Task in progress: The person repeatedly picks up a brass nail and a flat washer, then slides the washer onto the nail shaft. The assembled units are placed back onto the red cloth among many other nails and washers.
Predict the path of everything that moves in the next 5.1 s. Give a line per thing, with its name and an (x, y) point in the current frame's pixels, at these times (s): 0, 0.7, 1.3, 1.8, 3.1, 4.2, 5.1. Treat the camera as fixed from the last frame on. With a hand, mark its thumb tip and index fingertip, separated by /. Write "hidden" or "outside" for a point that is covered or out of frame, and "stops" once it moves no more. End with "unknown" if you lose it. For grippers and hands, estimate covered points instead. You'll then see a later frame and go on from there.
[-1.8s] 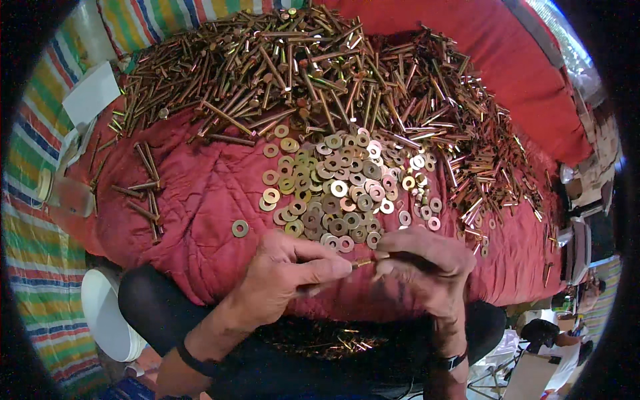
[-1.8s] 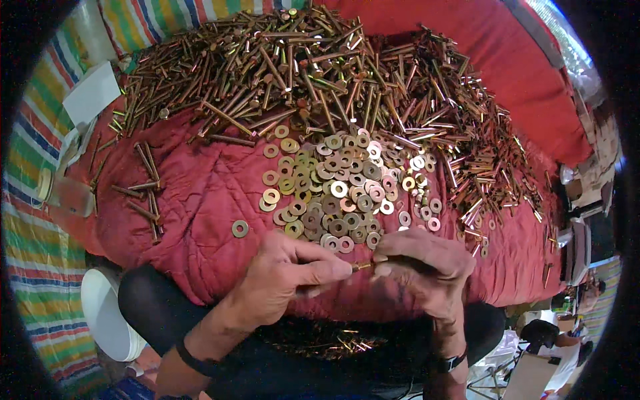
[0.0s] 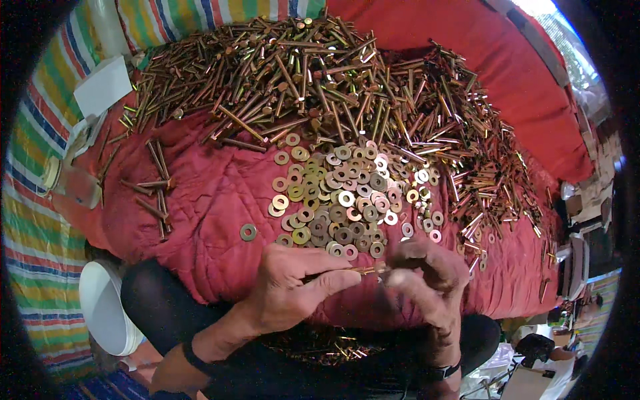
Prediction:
long brass bolt: (360, 270) (362, 274) (364, 275) (325, 339) hidden hidden hidden
long brass bolt: (245, 145) (245, 145) (245, 145) (245, 145) (293, 194) (351, 263) hidden
flat brass washer: hidden hidden hidden hidden (378, 248) (356, 260) hidden
left hand: (352, 281)/(350, 273) (352, 282)/(354, 276) (353, 283)/(354, 279) (287, 217)/(281, 210) (311, 204)/(318, 198) (352, 270)/(348, 258) (344, 241)/(370, 263)
right hand: (396, 262)/(393, 265) (377, 281)/(389, 266) (369, 287)/(377, 267) (462, 195)/(465, 191) (375, 260)/(384, 250) (391, 274)/(388, 243) (343, 318)/(332, 290)

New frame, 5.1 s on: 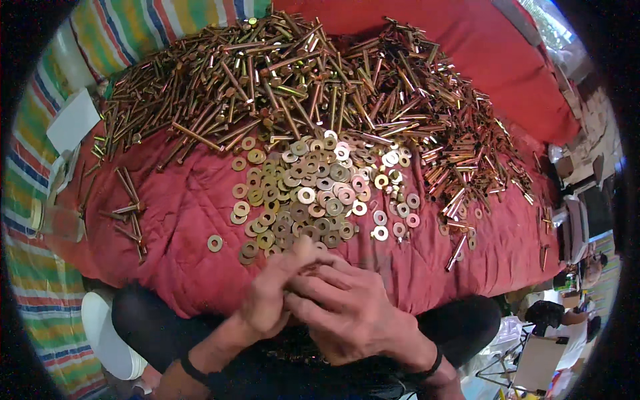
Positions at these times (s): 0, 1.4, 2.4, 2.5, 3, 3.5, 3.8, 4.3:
long brass bolt: hidden (323, 266) (328, 275) (328, 275) (326, 263) (333, 271) stops
left hand: (305, 240)/(340, 259) (318, 267)/(322, 266) (335, 286)/(327, 273) (336, 287)/(328, 274) (322, 272)/(321, 260) (328, 277)/(327, 267) (328, 281)/(331, 272) (325, 277)/(330, 273)
right hand: (319, 319)/(297, 294) (360, 258)/(359, 236) (354, 261)/(357, 262) (354, 258)/(357, 264) (348, 273)/(352, 245) (365, 260)/(366, 260) (347, 285)/(355, 262) (343, 278)/(352, 257)

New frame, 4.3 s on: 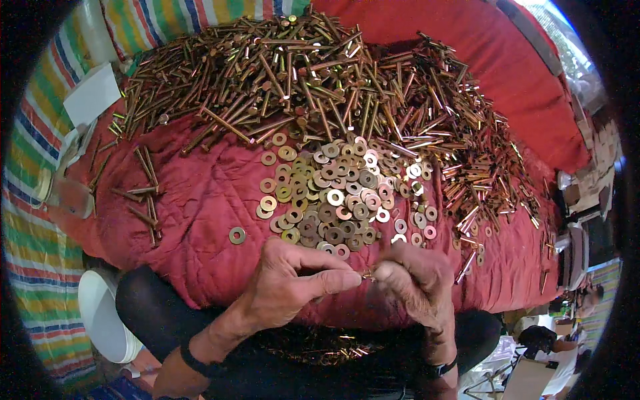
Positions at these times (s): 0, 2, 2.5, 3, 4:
long brass bolt: hidden hidden hidden (183, 173) (302, 229)
small bunch of brass bolts: (144, 194) (144, 194) (167, 170) (190, 180) (182, 182)
left hand: (349, 279)/(353, 275) (186, 178)/(179, 161) (171, 192)/(171, 173) (187, 180)/(185, 157) (302, 227)/(310, 228)
right hand: (365, 281)/(375, 261) (359, 234)/(362, 226) (338, 240)/(342, 228) (326, 256)/(317, 243) (340, 258)/(342, 248)

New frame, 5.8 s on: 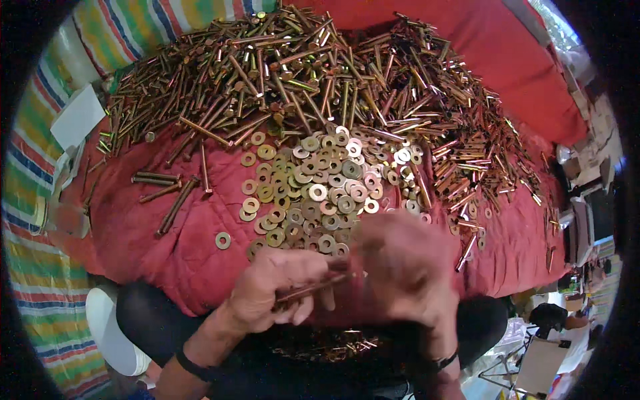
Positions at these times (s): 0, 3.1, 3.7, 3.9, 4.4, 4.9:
long brass bolt: (312, 287) (330, 269) (336, 331) hidden hidden hidden
long brass bolt: (204, 167) (204, 167) (204, 167) (204, 167) (213, 180) (225, 196)
left hand: (315, 258)/(338, 263) (325, 280)/(326, 270) (325, 316)/(329, 310) (264, 232)/(260, 222) (211, 172)/(199, 151) (216, 189)/(242, 184)
right hand: (372, 266)/(363, 238) (350, 278)/(354, 254) (374, 254)/(376, 253) (431, 186)/(436, 183) (442, 184)/(438, 183) (344, 256)/(349, 238)

